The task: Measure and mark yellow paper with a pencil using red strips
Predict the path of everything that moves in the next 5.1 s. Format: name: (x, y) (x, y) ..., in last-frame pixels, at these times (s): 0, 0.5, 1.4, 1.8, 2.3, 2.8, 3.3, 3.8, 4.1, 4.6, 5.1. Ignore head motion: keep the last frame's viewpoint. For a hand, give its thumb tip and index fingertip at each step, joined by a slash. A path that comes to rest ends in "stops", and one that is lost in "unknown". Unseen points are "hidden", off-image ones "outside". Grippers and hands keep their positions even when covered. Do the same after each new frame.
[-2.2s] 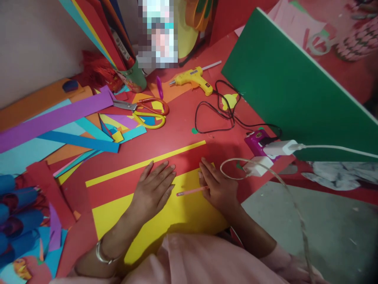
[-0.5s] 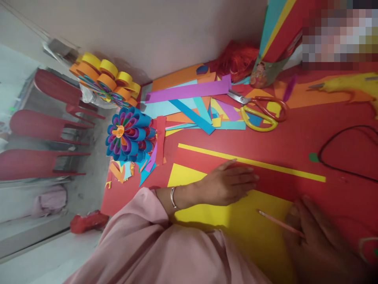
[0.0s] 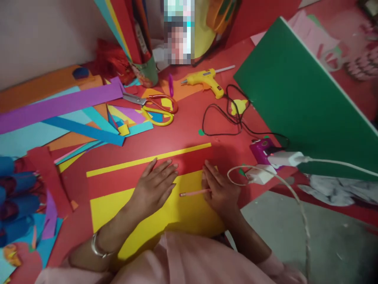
pink pencil: (196, 192) (195, 192) (195, 193) (195, 193) (196, 193) (229, 233) (211, 182) (233, 170) stops
right hand: (207, 179)/(201, 166) (208, 182)/(202, 166) (208, 181)/(201, 166) (209, 181)/(202, 166) (208, 181)/(202, 166) (211, 204)/(206, 175) (193, 162)/(190, 156) (215, 150)/(215, 153) (214, 151)/(213, 154) stops

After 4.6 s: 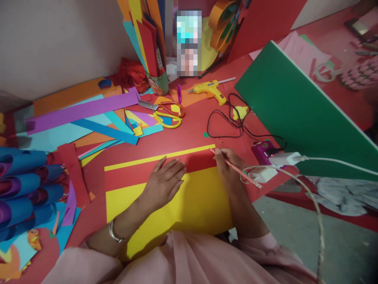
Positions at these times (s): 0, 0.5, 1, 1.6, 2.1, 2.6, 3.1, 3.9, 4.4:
pink pencil: (236, 168) (235, 168) (235, 168) (235, 168) (234, 168) (240, 171) (230, 164) stops
right hand: (217, 150)/(216, 155) (217, 150)/(216, 156) (217, 151)/(216, 155) (217, 151)/(216, 155) (217, 150)/(215, 155) (222, 152)/(219, 152) (207, 151)/(208, 155) stops

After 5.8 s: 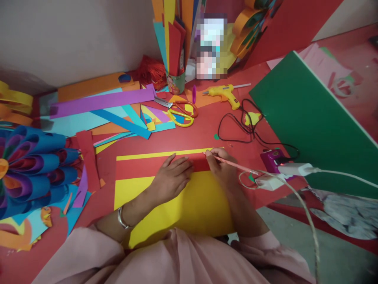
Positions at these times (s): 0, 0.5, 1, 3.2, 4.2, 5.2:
pink pencil: (233, 164) (232, 164) (232, 164) (249, 181) (223, 166) (223, 167)
right hand: (208, 152)/(209, 157) (208, 152)/(208, 156) (208, 152)/(208, 157) (232, 160)/(206, 156) (199, 154)/(201, 158) (198, 154)/(201, 158)

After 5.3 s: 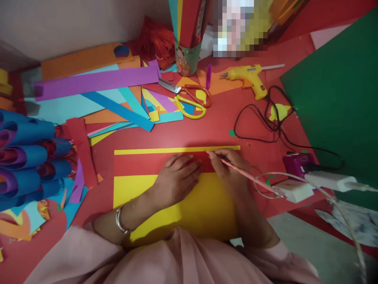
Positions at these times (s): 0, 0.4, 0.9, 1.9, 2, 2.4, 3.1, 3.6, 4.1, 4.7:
pink pencil: (242, 172) (232, 167) (232, 170) (227, 166) (227, 166) (228, 166) (221, 163) (218, 163) stops
left hand: (197, 179)/(202, 171) (196, 180)/(205, 170) (195, 182)/(202, 170) (195, 181)/(199, 171) (195, 181)/(199, 171) (195, 181)/(199, 172) (190, 183)/(197, 169) (184, 181)/(187, 173) stops
right hand: (211, 154)/(214, 158) (200, 152)/(204, 157) (200, 152)/(206, 158) (197, 152)/(203, 157) (197, 152)/(203, 158) (197, 153)/(203, 158) (188, 155)/(194, 159) stops

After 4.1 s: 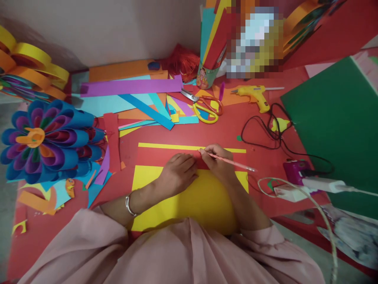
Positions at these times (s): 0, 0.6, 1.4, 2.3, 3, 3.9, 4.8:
pink pencil: (227, 160) (226, 160) (228, 160) (225, 154) (218, 155) (218, 155) (209, 153)
left hand: (197, 173)/(198, 168) (197, 174)/(199, 168) (196, 174)/(200, 166) (196, 175)/(195, 166) (195, 176)/(197, 165) (196, 176)/(197, 166) (184, 176)/(185, 164)
right hand: (202, 150)/(205, 155) (201, 150)/(205, 156) (203, 149)/(206, 154) (199, 144)/(203, 149) (193, 149)/(197, 152) (193, 149)/(197, 153) (184, 147)/(189, 151)

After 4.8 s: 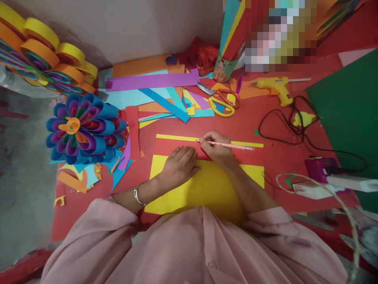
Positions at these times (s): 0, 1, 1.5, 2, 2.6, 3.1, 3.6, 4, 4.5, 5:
pink pencil: (225, 145) (224, 145) (223, 145) (223, 145) (214, 142) (213, 142) (205, 139) (204, 139) (206, 137) (195, 134)
right hand: (201, 139)/(205, 143) (200, 139)/(203, 144) (200, 140)/(204, 144) (196, 138)/(199, 142) (191, 139)/(196, 143) (192, 139)/(196, 143) (182, 136)/(186, 140) (182, 138)/(186, 141) (183, 135)/(187, 139) (174, 137)/(177, 139)

